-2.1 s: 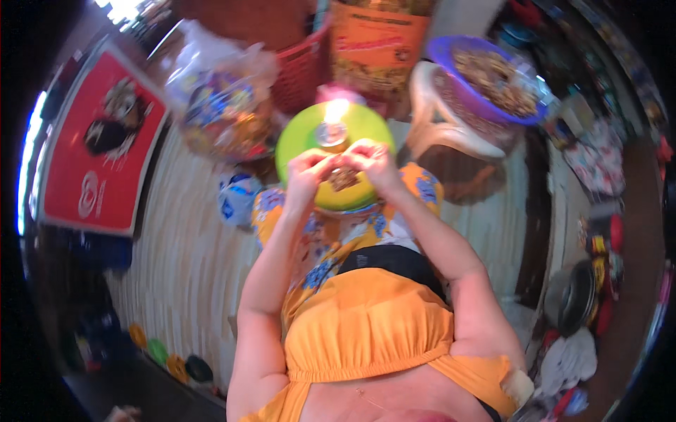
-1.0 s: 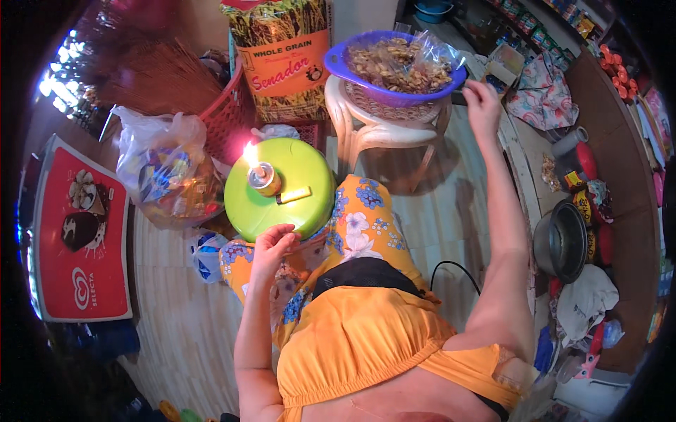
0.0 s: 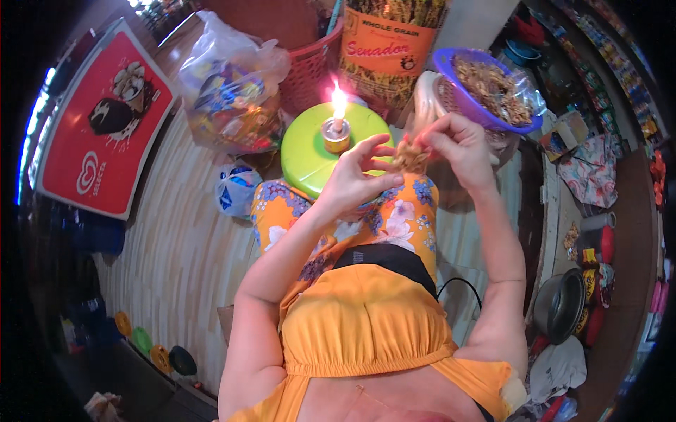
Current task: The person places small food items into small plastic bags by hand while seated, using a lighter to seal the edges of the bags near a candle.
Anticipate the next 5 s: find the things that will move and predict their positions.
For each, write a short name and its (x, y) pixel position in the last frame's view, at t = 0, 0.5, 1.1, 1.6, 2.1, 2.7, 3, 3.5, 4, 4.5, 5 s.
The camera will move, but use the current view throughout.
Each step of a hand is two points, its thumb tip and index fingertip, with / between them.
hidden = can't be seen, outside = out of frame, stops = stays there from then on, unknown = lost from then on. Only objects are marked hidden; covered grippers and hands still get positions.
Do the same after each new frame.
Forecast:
small clear bag of brown food: (410, 156) (353, 172) (339, 168) (337, 165) (331, 168) (325, 160) (325, 151) (325, 130) (328, 127) (333, 137) (328, 135)
left hand: (396, 179)/(389, 144) (355, 169)/(356, 156) (327, 157)/(337, 150) (330, 150)/(339, 150) (329, 150)/(335, 152) (324, 142)/(327, 145) (323, 133)/(326, 136) (322, 109)/(327, 115) (330, 110)/(333, 115) (334, 123)/(334, 128) (323, 115)/(328, 118)
right hand: (428, 134)/(427, 135) (360, 162)/(359, 159) (355, 152)/(348, 152) (346, 148)/(341, 147) (338, 150)/(336, 150) (334, 143)/(333, 143) (336, 135)/(335, 135) (340, 121)/(339, 124) (342, 120)/(346, 127) (346, 127)/(345, 129) (344, 125)/(340, 129)

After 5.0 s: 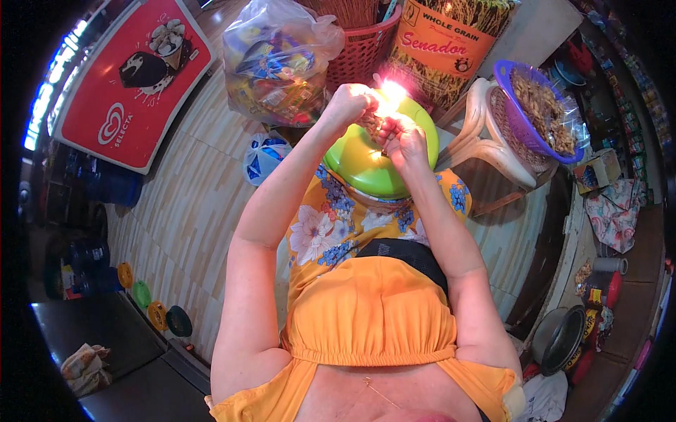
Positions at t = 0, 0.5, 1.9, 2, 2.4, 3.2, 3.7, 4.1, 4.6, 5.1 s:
small clear bag of brown food: (376, 122) (377, 115) (375, 116) (377, 116) (379, 117) (382, 124) (378, 141) (377, 127) (381, 122) (382, 125)
left hand: (375, 101)/(379, 106) (376, 94)/(379, 103) (371, 99)/(377, 103) (373, 96)/(378, 101) (377, 94)/(381, 102) (386, 103)/(390, 107) (379, 119)/(379, 124) (372, 102)/(378, 107) (379, 98)/(384, 103) (384, 102)/(391, 106)

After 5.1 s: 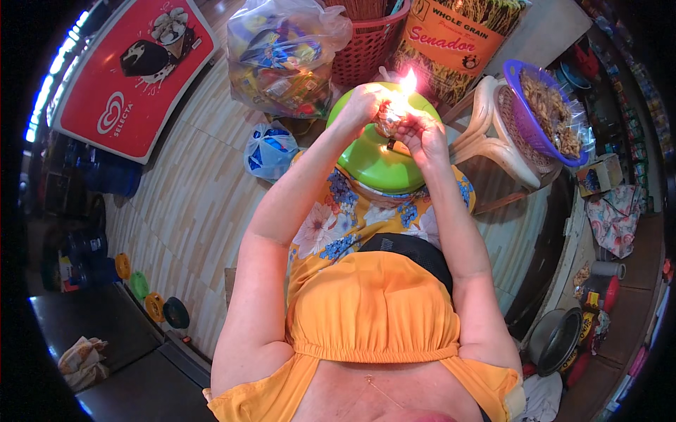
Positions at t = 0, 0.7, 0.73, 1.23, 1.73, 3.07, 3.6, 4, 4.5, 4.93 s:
small clear bag of brown food: (390, 118) (389, 127) (389, 127) (392, 121) (395, 125) (397, 169) (395, 151) (392, 127) (402, 137) (413, 171)
left hand: (392, 96)/(399, 100) (388, 105)/(395, 109) (387, 105)/(394, 109) (393, 99)/(397, 101) (394, 103)/(399, 106) (393, 149)/(396, 151) (385, 133)/(391, 134) (386, 102)/(387, 103) (396, 118)/(398, 121) (411, 149)/(411, 148)
right hand: (414, 112)/(410, 114) (408, 121)/(407, 123) (408, 121)/(406, 122) (415, 114)/(413, 116) (416, 116)/(414, 120) (414, 160)/(414, 162) (403, 136)/(403, 139) (404, 109)/(401, 108) (411, 121)/(408, 120) (420, 156)/(419, 159)

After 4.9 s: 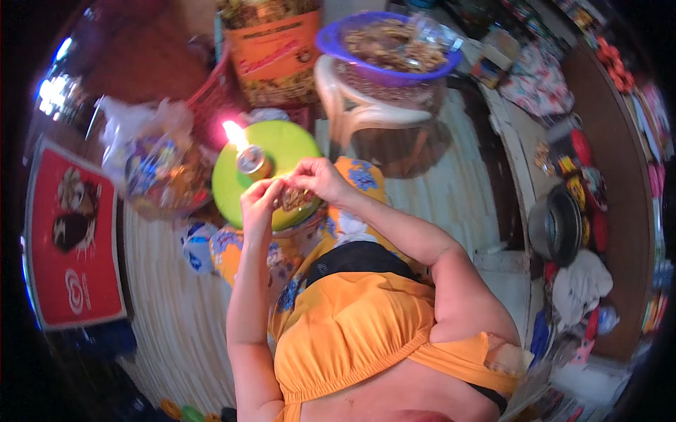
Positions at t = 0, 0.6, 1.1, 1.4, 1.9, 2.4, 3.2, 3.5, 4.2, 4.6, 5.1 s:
small clear bag of brown food: (296, 196) (527, 153) hidden hidden hidden hidden hidden hidden hidden hidden hidden
small clear bag of brown food: hidden hidden hidden (423, 51) (317, 128) (257, 188) (266, 211) (261, 211) (262, 210) (255, 209) (252, 202)
left hand: (279, 181)/(282, 178) (317, 204)/(319, 193) (316, 215)/(318, 207) (312, 223)/(313, 213) (322, 164)/(295, 132) (273, 195)/(267, 180) (251, 196)/(254, 193) (240, 196)/(246, 189) (250, 189)/(259, 190) (247, 191)/(256, 190) (245, 183)/(251, 185)
right hand: (293, 180)/(294, 182) (522, 152)/(518, 150) (440, 43)/(445, 45) (430, 37)/(433, 41) (331, 103)/(324, 105) (267, 185)/(261, 171) (266, 189)/(263, 189) (270, 187)/(263, 188) (264, 192)/(264, 193) (260, 191)/(259, 193) (257, 182)/(255, 185)

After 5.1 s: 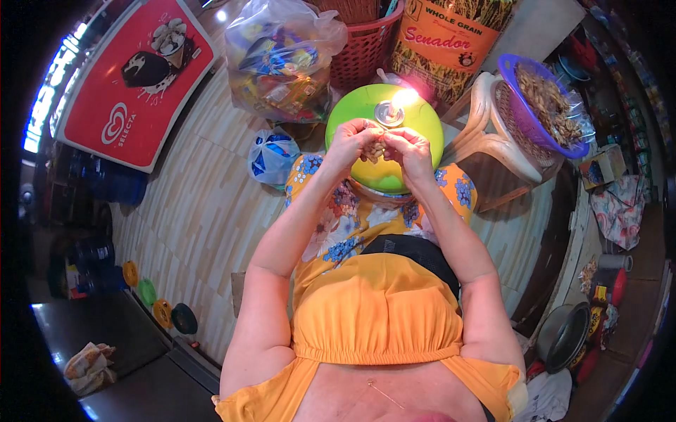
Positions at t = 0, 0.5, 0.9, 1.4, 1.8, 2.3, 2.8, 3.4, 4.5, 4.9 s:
small clear bag of brown food: (373, 149) (372, 146) (373, 135) (381, 117) (381, 114) (386, 118) (376, 120) (377, 113) (372, 135) (369, 134)
left hand: (379, 130)/(381, 134) (375, 128)/(379, 133) (374, 115)/(377, 122) (378, 96)/(379, 104) (380, 92)/(381, 97) (384, 93)/(386, 99) (373, 102)/(379, 106) (376, 88)/(381, 94) (378, 117)/(382, 123) (375, 115)/(379, 120)
right hand: (389, 135)/(385, 137) (387, 133)/(384, 133) (388, 123)/(385, 122) (393, 109)/(390, 108) (393, 106)/(391, 107) (399, 108)/(397, 110) (392, 113)/(390, 114) (397, 106)/(392, 106) (391, 126)/(388, 125) (388, 124)/(385, 125)

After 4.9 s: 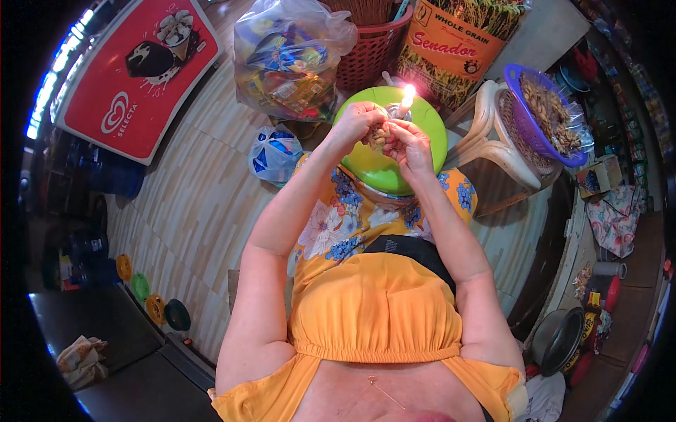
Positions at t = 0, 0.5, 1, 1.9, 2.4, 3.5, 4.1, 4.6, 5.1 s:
small clear bag of brown food: (377, 135) (383, 125) (389, 114) (386, 135) (384, 123) (395, 123) (389, 139) (386, 144) (387, 132)
left hand: (384, 117)/(387, 122) (383, 101)/(388, 106) (385, 87)/(390, 94) (389, 116)/(392, 118) (380, 100)/(385, 103) (395, 98)/(402, 100) (391, 120)/(393, 123) (392, 126)/(393, 132) (389, 113)/(393, 116)
right hand: (396, 126)/(393, 126) (403, 120)/(399, 119) (408, 109)/(402, 106) (403, 126)/(401, 128) (403, 117)/(399, 119) (417, 116)/(414, 117) (404, 129)/(400, 128) (399, 130)/(396, 130) (405, 123)/(400, 124)

